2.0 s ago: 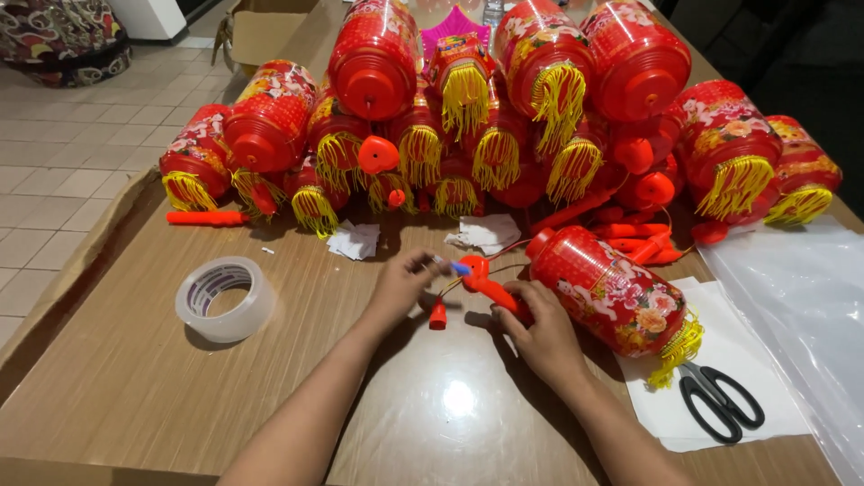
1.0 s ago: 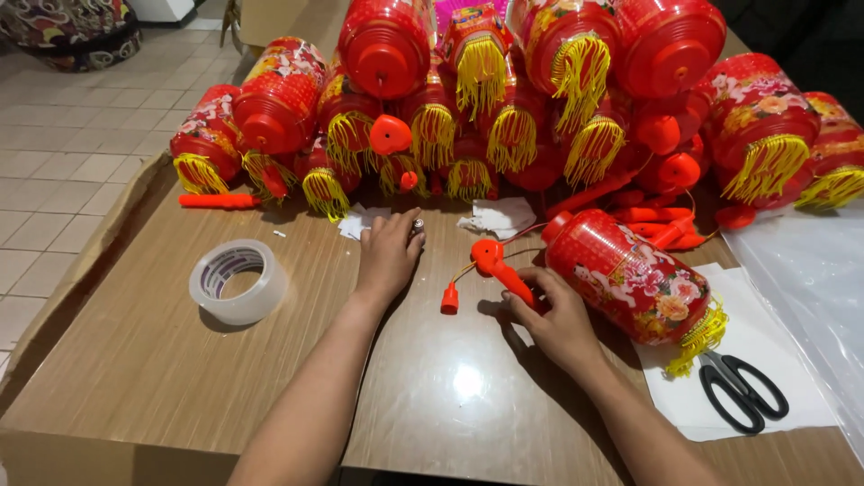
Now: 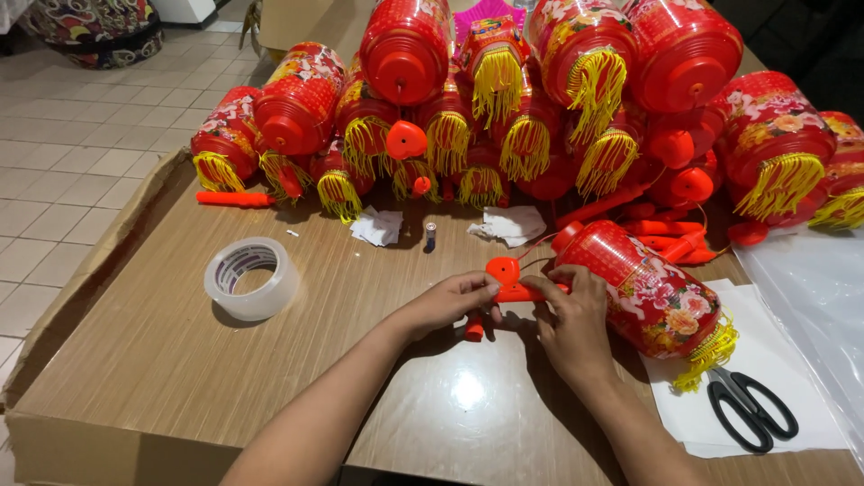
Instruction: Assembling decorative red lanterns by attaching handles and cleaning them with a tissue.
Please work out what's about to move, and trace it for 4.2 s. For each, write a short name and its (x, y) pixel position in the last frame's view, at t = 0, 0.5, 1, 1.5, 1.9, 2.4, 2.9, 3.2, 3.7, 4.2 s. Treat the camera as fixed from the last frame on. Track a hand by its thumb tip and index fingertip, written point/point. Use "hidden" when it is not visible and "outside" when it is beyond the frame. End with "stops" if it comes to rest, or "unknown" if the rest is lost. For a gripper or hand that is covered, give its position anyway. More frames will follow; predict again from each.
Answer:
blue AA battery: hidden (484, 280) (399, 234) (410, 236) stops
small red handle cap: (474, 328) (474, 328) (474, 328) (474, 328) (474, 328) (474, 328) (474, 328) (474, 328) (470, 343) (460, 292)
left hand: (500, 286)/(504, 299) (479, 285)/(485, 280) (418, 239)/(409, 231) (423, 239)/(416, 232) (422, 244)/(415, 235) (421, 247)/(412, 235) (416, 220)/(395, 208) (462, 289)/(469, 275) (471, 342)/(488, 325) (491, 298)/(493, 275)
right hand: (538, 308)/(526, 285) (545, 302)/(536, 276) (521, 308)/(512, 280) (510, 311)/(510, 282) (510, 311)/(511, 284) (512, 306)/(513, 282) (523, 290)/(513, 276) (545, 277)/(526, 290) (536, 283)/(515, 296) (532, 299)/(538, 268)

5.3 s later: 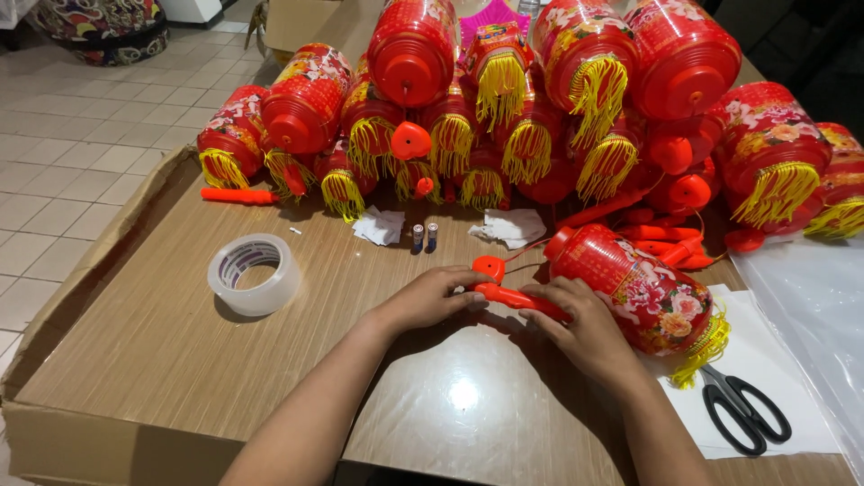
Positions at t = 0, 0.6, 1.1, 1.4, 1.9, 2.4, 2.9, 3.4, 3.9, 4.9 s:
red plastic handle tube: (529, 304) (526, 299) (528, 295) (532, 293) (533, 294) (535, 295) (536, 295) (518, 310) (511, 333) (479, 362)
small red handle cap: (487, 290) (483, 283) (481, 280) (482, 277) (481, 277) (482, 278) (482, 282) (482, 291) (482, 313) (460, 321)
left hand: (485, 296)/(495, 279) (483, 292)/(494, 273) (482, 287)/(491, 267) (479, 286)/(490, 267) (478, 284)/(489, 266) (480, 286)/(489, 267) (479, 286)/(486, 271) (483, 298)/(492, 281) (480, 307)/(484, 276) (441, 241)/(446, 233)
right hand: (527, 314)/(522, 291) (529, 315)/(532, 299) (535, 305)/(529, 300) (528, 314)/(537, 285) (525, 315)/(535, 290) (529, 311)/(535, 292) (530, 308)/(535, 295) (519, 324)/(517, 302) (520, 345)/(511, 320) (493, 238)/(493, 222)

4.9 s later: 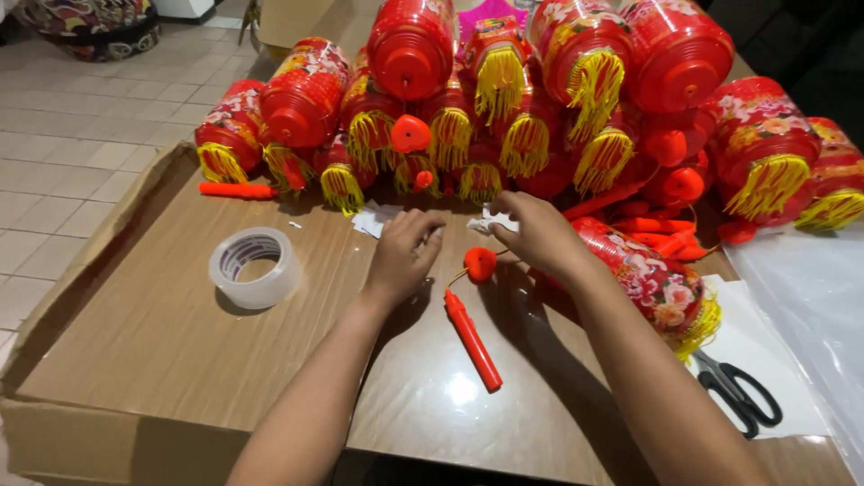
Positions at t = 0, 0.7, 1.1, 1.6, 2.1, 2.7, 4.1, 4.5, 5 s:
red plastic handle tube: (477, 350) (477, 350) (477, 350) (477, 350) (477, 350) (526, 283) (504, 259) (495, 258) (490, 277)
small red handle cap: (452, 302) (452, 302) (452, 302) (452, 302) (452, 302) (560, 241) (528, 308) (522, 309) (531, 311)
red heart-shaped plastic piece: (479, 263) (479, 263) (479, 263) (479, 263) (479, 263) hidden (494, 315) (492, 326) (513, 327)
crumpled white tissue: (491, 220) (488, 195) (517, 236) (502, 253) (460, 222) (510, 275) (497, 266) (489, 276) (461, 239)
left hand: (440, 234)/(445, 226) (452, 234)/(460, 231) (492, 260)/(500, 242) (504, 270)/(496, 258) (461, 235)/(457, 219) (514, 293)/(530, 268) (479, 249)/(507, 240) (497, 261)/(506, 252) (465, 228)/(469, 222)
right hand: (491, 231)/(491, 215) (505, 192)/(504, 177) (541, 230)/(548, 211) (522, 270)/(516, 259) (492, 306)/(498, 284) (525, 275)/(535, 266) (521, 282)/(509, 276) (509, 296)/(498, 291) (506, 317)/(517, 299)

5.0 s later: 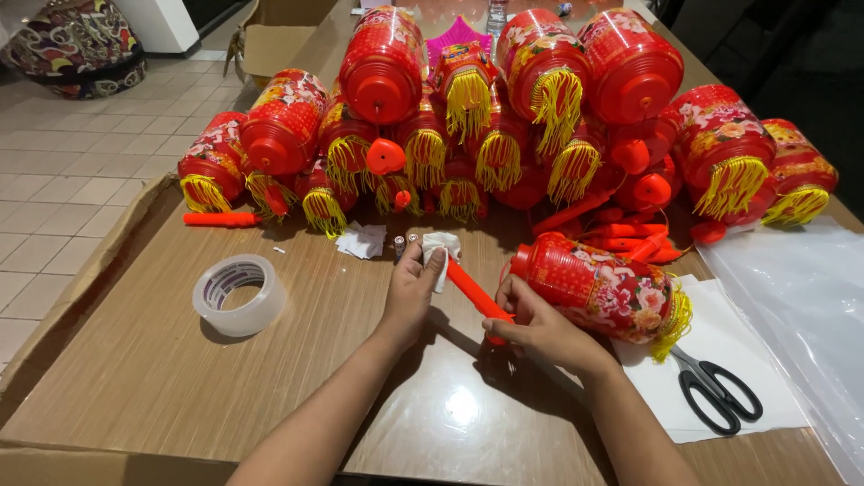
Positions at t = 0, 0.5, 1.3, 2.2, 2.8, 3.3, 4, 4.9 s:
red plastic handle tube: (471, 289) (480, 282) (498, 297) (468, 290) (468, 287) (473, 269) (471, 273) (487, 298)
small red handle cap: (502, 319) (522, 305) (526, 299) (511, 292) (512, 290) (523, 278) (513, 281) (500, 290)
red heart-shaped plastic piece: (497, 336) (517, 332) hidden (514, 322) (518, 322) (523, 314) (517, 316) (521, 306)
crumpled white tissue: (440, 254) (489, 276) (485, 294) (439, 268) (433, 271) (421, 262) (429, 272) (477, 304)
left hand: (443, 243)/(447, 236) (481, 287)/(484, 272) (492, 304)/(488, 288) (437, 260)/(425, 297) (426, 254)/(421, 294) (416, 242)/(424, 286) (423, 251)/(426, 289) (478, 280)/(462, 319)
right hand: (488, 327)/(498, 309) (488, 306)/(495, 274) (498, 317)/(504, 291) (496, 299)/(503, 293) (496, 302)/(504, 285) (513, 280)/(514, 268) (502, 293)/(512, 268) (485, 317)/(501, 285)

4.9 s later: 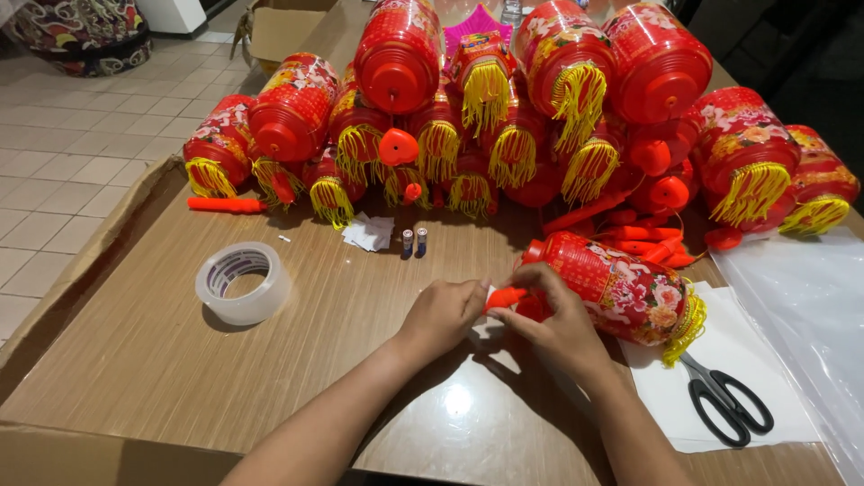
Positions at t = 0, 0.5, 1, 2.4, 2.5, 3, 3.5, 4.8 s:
red plastic handle tube: (498, 298) (500, 294) (510, 334) (495, 297) (486, 293) (510, 302) (504, 312) (512, 341)
small red handle cap: (520, 294) (506, 280) (497, 290) (470, 277) (468, 275) (484, 285) hidden hidden
red heart-shaped plastic piece: (532, 308) (530, 278) (511, 273) (480, 254) (480, 254) (480, 254) (472, 267) hidden
crumpled white tissue: (486, 304) (483, 306) (464, 272) (451, 268) (450, 270) (477, 274) hidden hidden
left hand: (489, 279)/(469, 318) (480, 267)/(479, 318) (450, 252)/(457, 290) (465, 257)/(457, 283) (463, 256)/(457, 282) (481, 277)/(477, 270) (476, 278)/(458, 295) (479, 281)/(470, 283)
right hand: (494, 318)/(511, 285) (488, 295)/(493, 305) (478, 308)/(467, 302) (488, 319)/(486, 304) (494, 309)/(485, 301) (488, 305)/(490, 284) (483, 312)/(482, 298) (496, 356)/(497, 335)

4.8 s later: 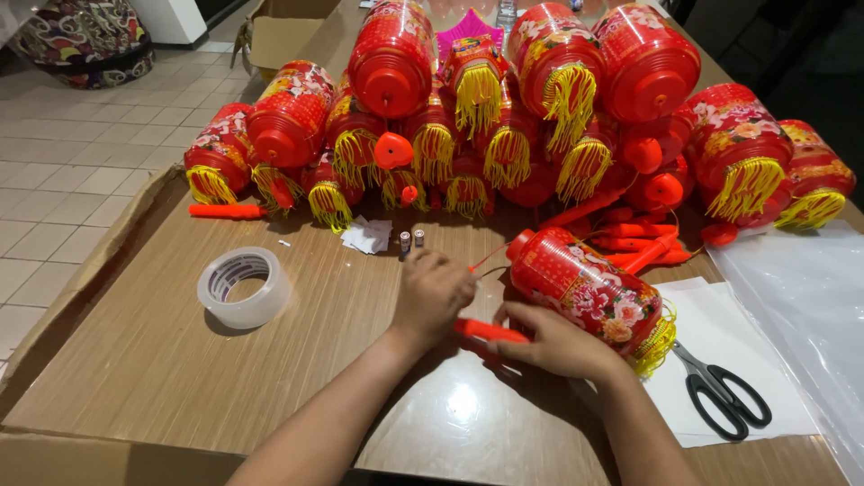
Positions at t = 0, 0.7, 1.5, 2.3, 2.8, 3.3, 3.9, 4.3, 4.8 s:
red plastic handle tube: (491, 332) (557, 409) stops
red heart-shaped plastic piece: hidden (480, 280) hidden (501, 303) (512, 288) (520, 290) (518, 293) (513, 300) (505, 296)
crumpled white tissue: hidden (463, 279) (518, 286) (502, 284) (492, 280) (500, 287) (487, 283) (504, 286) (497, 277)
left hand: (475, 281)/(466, 283) (456, 258)/(456, 283) (511, 308)/(524, 281) (497, 303)/(503, 289) (490, 303)/(500, 284) (498, 307)/(508, 289) (494, 287)/(492, 274) (503, 299)/(509, 284) (490, 292)/(501, 273)
right hand: (493, 354)/(494, 334) (480, 293)/(491, 264) (542, 254)/(492, 263) (531, 256)/(476, 268) (549, 250)/(493, 264) (547, 250)/(493, 268) (525, 260)/(500, 277) (516, 276)/(478, 292) (512, 275)/(480, 282)

